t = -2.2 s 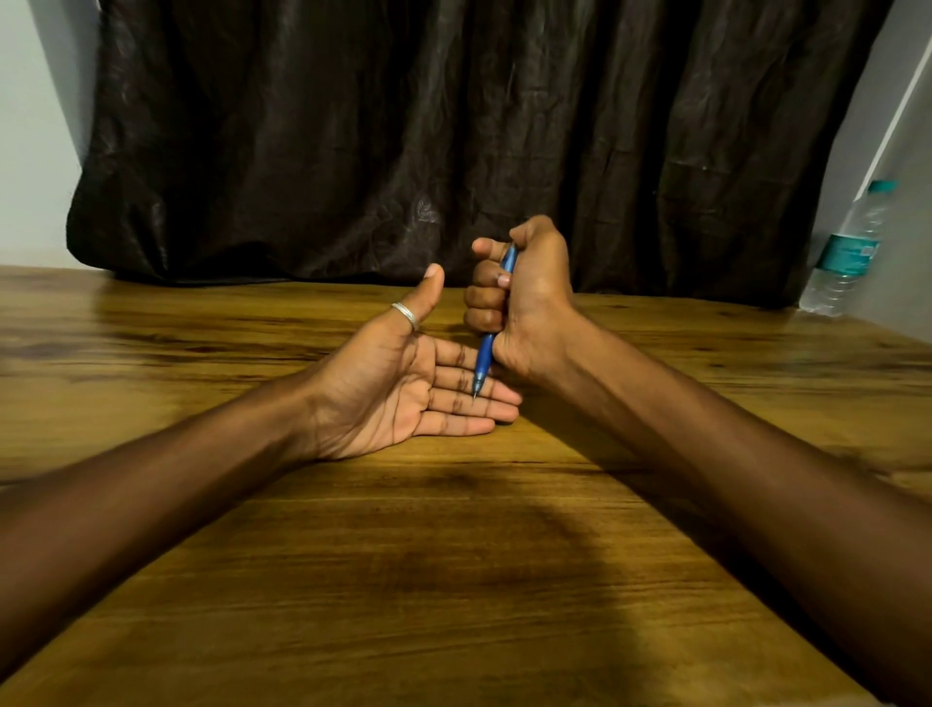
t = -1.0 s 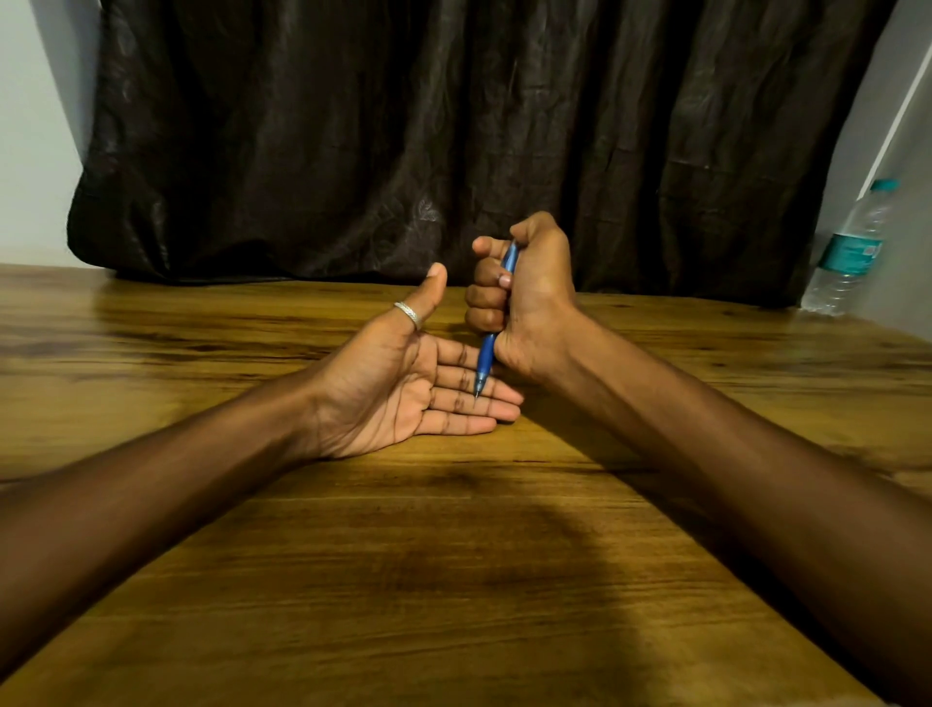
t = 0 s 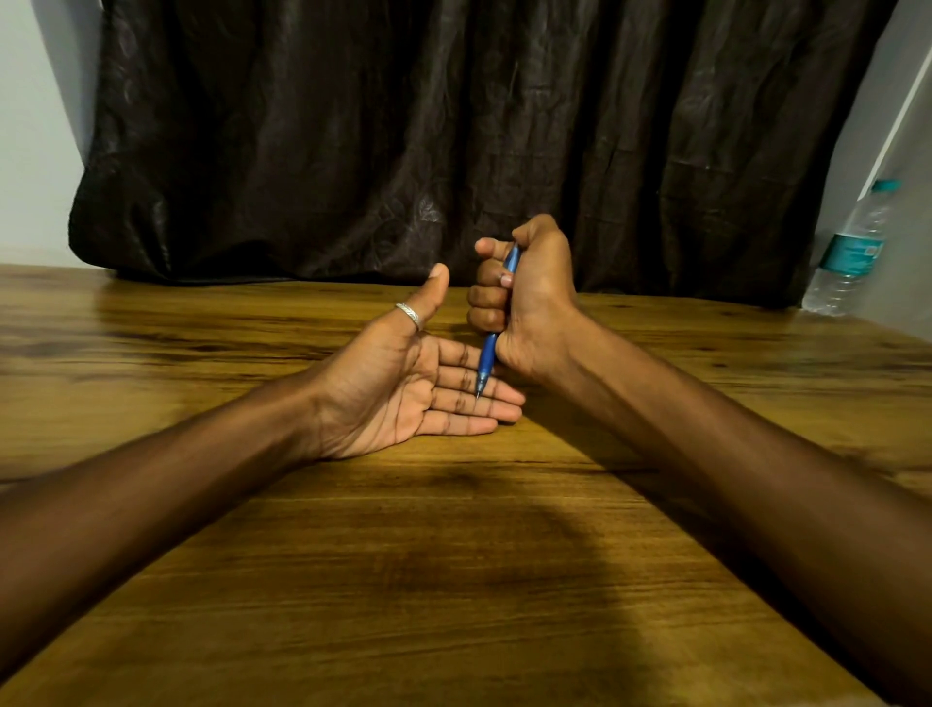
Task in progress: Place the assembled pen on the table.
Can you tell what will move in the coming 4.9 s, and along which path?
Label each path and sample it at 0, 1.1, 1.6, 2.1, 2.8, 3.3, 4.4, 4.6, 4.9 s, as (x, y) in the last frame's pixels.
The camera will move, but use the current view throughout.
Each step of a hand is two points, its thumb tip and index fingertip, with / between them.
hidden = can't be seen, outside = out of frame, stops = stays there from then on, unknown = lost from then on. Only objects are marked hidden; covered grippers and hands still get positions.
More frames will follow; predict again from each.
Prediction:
blue click pen: (497, 319) (497, 320) (502, 315) (519, 300) (518, 304) (512, 308) (443, 271) (466, 269) (488, 300)
left hand: (446, 268)/(505, 380) (447, 270)/(506, 378) (478, 306)/(511, 377) (481, 427)/(500, 336) (491, 409)/(508, 325) (493, 404)/(503, 338) (439, 298)/(445, 296) (435, 301)/(446, 297) (440, 351)/(443, 347)
right hand: (511, 240)/(480, 250) (511, 240)/(480, 250) (514, 240)/(488, 243) (534, 225)/(509, 227) (535, 226)/(510, 229) (527, 233)/(502, 236) (448, 257)/(437, 250) (464, 255)/(460, 248) (480, 288)/(480, 289)

